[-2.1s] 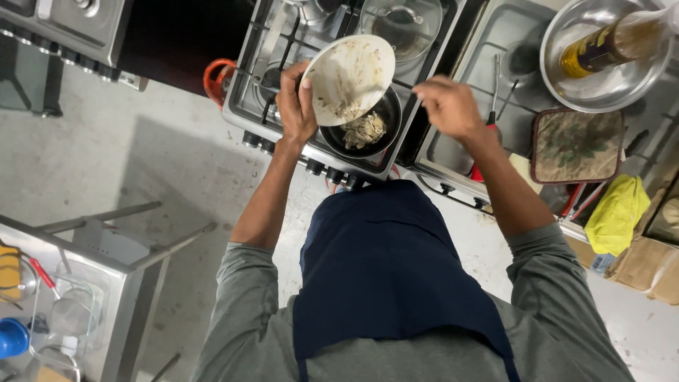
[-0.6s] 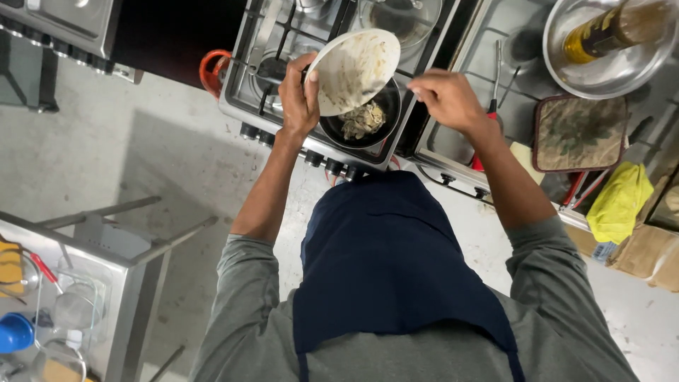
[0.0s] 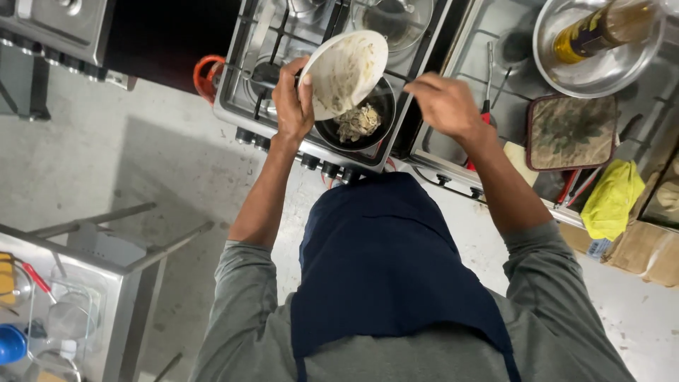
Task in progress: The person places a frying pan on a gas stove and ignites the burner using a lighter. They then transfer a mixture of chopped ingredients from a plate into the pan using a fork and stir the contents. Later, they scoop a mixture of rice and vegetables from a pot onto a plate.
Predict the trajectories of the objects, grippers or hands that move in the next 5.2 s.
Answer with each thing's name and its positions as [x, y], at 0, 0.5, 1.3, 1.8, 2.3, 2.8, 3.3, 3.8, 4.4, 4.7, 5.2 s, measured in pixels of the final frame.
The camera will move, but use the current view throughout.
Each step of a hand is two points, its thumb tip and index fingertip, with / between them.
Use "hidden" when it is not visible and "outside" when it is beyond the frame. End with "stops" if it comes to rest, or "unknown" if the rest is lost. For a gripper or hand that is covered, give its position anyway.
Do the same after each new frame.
white plate: [345, 73] [342, 72] [343, 73] [351, 75] [353, 76] [349, 74] [379, 97] [445, 128] [428, 142] [430, 142] [464, 139]
metal fork: [393, 87] [404, 75] [393, 91] [388, 100] [392, 93] [392, 100] [420, 122] [480, 149] [475, 153] stops
red gas lighter: [485, 117] [485, 117] [485, 117] [485, 117] [485, 117] [485, 117] [485, 117] [485, 117] [489, 132] [519, 137] [522, 143]
left hand: [307, 75]/[305, 62] [303, 74]/[302, 61] [301, 81]/[299, 67] [311, 81]/[309, 66] [315, 79]/[313, 66] [310, 79]/[310, 66] [331, 99]/[337, 98] [404, 121]/[406, 119] [391, 141]/[392, 138] [393, 142]/[387, 137] [427, 132]/[425, 126]
right hand: [419, 92]/[409, 88] [434, 86]/[427, 74] [418, 102]/[410, 98] [414, 99]/[405, 97] [414, 90]/[404, 90] [416, 102]/[407, 99] [443, 149]/[442, 140] [488, 179]/[499, 161] [480, 155]/[501, 134] [513, 153]/[530, 144] [544, 165]/[562, 155]

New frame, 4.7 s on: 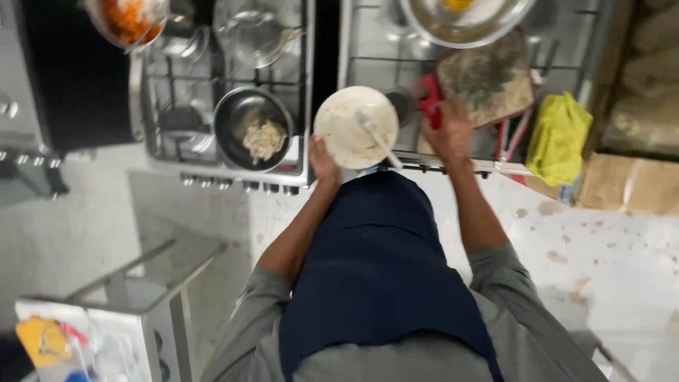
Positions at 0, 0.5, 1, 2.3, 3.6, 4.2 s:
white plate: [355, 127] [378, 118] [368, 137] stops
black frying pan: [254, 128] [254, 128] [254, 128] [284, 121] [257, 127] [252, 135]
left hand: [317, 139]/[314, 134] [336, 124]/[339, 115] [351, 177]/[350, 161] [149, 258]/[152, 248] [129, 187]/[135, 176] [140, 187]/[145, 177]
right hand: [426, 120]/[437, 107] [444, 130]/[455, 115] [391, 161]/[396, 154] [197, 127]/[193, 130] [236, 198]/[235, 201] [246, 200]/[248, 207]

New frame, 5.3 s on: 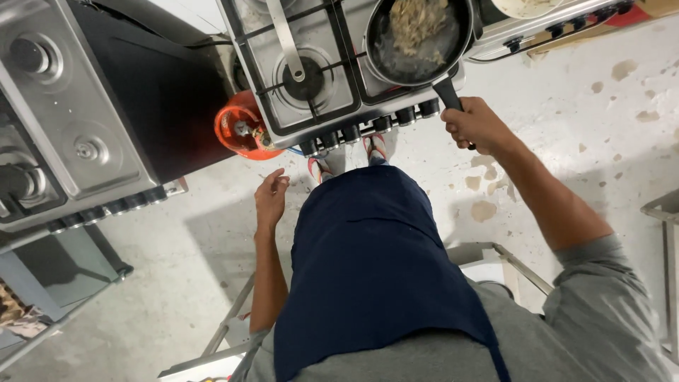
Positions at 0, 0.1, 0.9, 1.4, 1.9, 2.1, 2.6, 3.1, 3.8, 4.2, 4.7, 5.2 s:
black frying pan: [418, 34] [421, 31] [420, 44] [409, 48] [406, 53] [410, 56] [422, 56] [429, 51] [428, 51] [423, 53] [416, 60] [407, 61]
left hand: [283, 180]/[281, 170] [283, 181]/[281, 171] [282, 184]/[282, 173] [281, 187]/[283, 176] [282, 188]/[283, 177] [283, 188]/[285, 178] [284, 194]/[284, 184] [287, 193]/[287, 183] [336, 158]/[342, 141] [334, 158]/[343, 142] [326, 167]/[335, 152] [317, 172]/[327, 156]
right hand: [441, 116]/[450, 122] [442, 116]/[449, 121] [417, 129]/[419, 129] [407, 130]/[409, 131] [417, 132]/[430, 140] [434, 130]/[446, 136] [448, 128]/[455, 132] [458, 119]/[465, 126] [453, 124]/[459, 129] [444, 122]/[447, 127] [423, 131]/[423, 133] [410, 134]/[411, 135]

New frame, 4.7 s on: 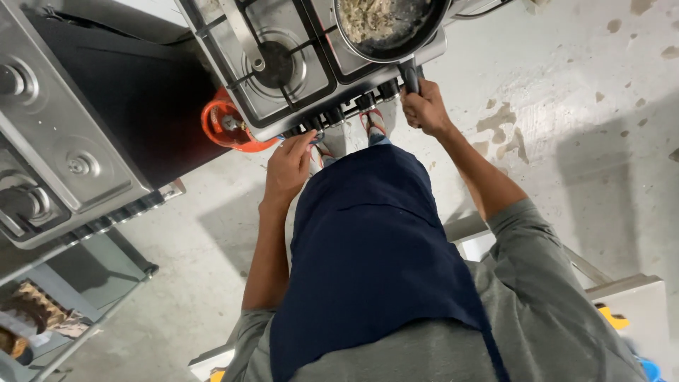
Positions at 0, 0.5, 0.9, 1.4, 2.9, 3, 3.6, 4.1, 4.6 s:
black frying pan: [390, 18] [379, 21] [367, 30] [383, 36] [415, 11] [411, 13] [396, 20] [388, 21] [374, 26]
left hand: [306, 149]/[313, 132] [298, 155]/[305, 138] [298, 155]/[305, 138] [299, 159]/[307, 140] [297, 165]/[305, 148] stops
right hand: [407, 98]/[407, 99] [393, 103]/[394, 103] [399, 113]/[406, 118] [427, 114]/[435, 116] [453, 86]/[458, 91] [447, 88]/[450, 91] [406, 94]/[406, 94] [397, 96]/[396, 96] [392, 105]/[395, 109]

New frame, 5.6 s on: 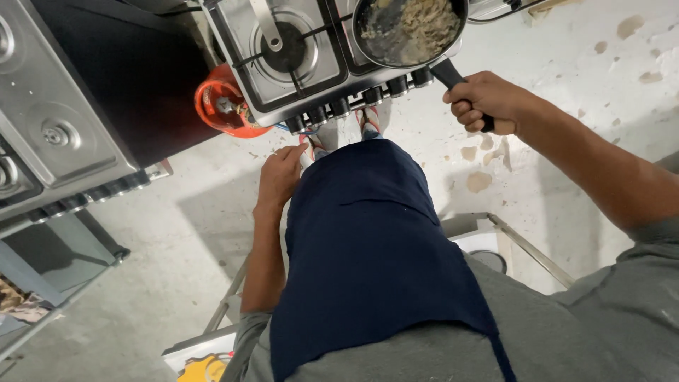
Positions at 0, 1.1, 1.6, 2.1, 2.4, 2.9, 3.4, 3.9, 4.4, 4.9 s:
black frying pan: [410, 21] [419, 18] [408, 25] [400, 27] [396, 29] [398, 7] outside [383, 1] stops
left hand: [296, 160]/[306, 144] [295, 163]/[306, 147] [293, 163]/[304, 148] [294, 160]/[305, 148] [294, 161]/[305, 148] [295, 165]/[304, 150] [299, 163]/[308, 150] [298, 164]/[306, 150] [309, 137]/[305, 126] [258, 102]/[250, 95]
right hand: [447, 96]/[453, 100] [446, 95]/[449, 96] [416, 97]/[413, 98] [403, 108]/[405, 111] [416, 110]/[426, 117] [409, 90]/[414, 84] [410, 94]/[409, 92] [443, 96]/[434, 100] [440, 177]/[443, 173] [450, 175]/[448, 177]

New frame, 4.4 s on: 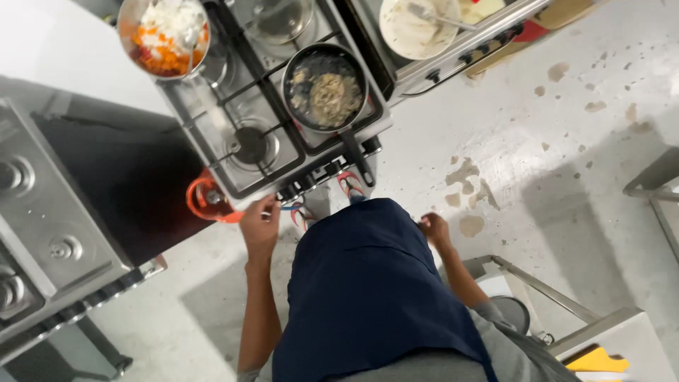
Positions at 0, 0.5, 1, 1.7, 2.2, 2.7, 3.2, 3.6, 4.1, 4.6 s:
steel saucepan of rice and vegetables: [163, 34] [163, 34] [141, 43] [128, 33] [124, 33] [129, 49] [163, 136] [224, 212] [328, 338] [434, 355]
left hand: [278, 203]/[273, 194] [229, 181]/[223, 177] [219, 138]/[217, 130] [222, 124]/[223, 116] [218, 118]/[227, 113] [223, 124]/[228, 141] [277, 206]/[279, 226] [327, 238]/[335, 257] [397, 313]/[410, 325] [482, 317]/[499, 324]
right hand: [421, 221]/[423, 217] [432, 219]/[430, 221] [406, 232]/[407, 229] [398, 248]/[401, 246] [402, 239]/[405, 239] [435, 219]/[433, 222] [246, 176]/[244, 162] [263, 224]/[255, 202] [431, 161]/[431, 160] [526, 121]/[523, 117]

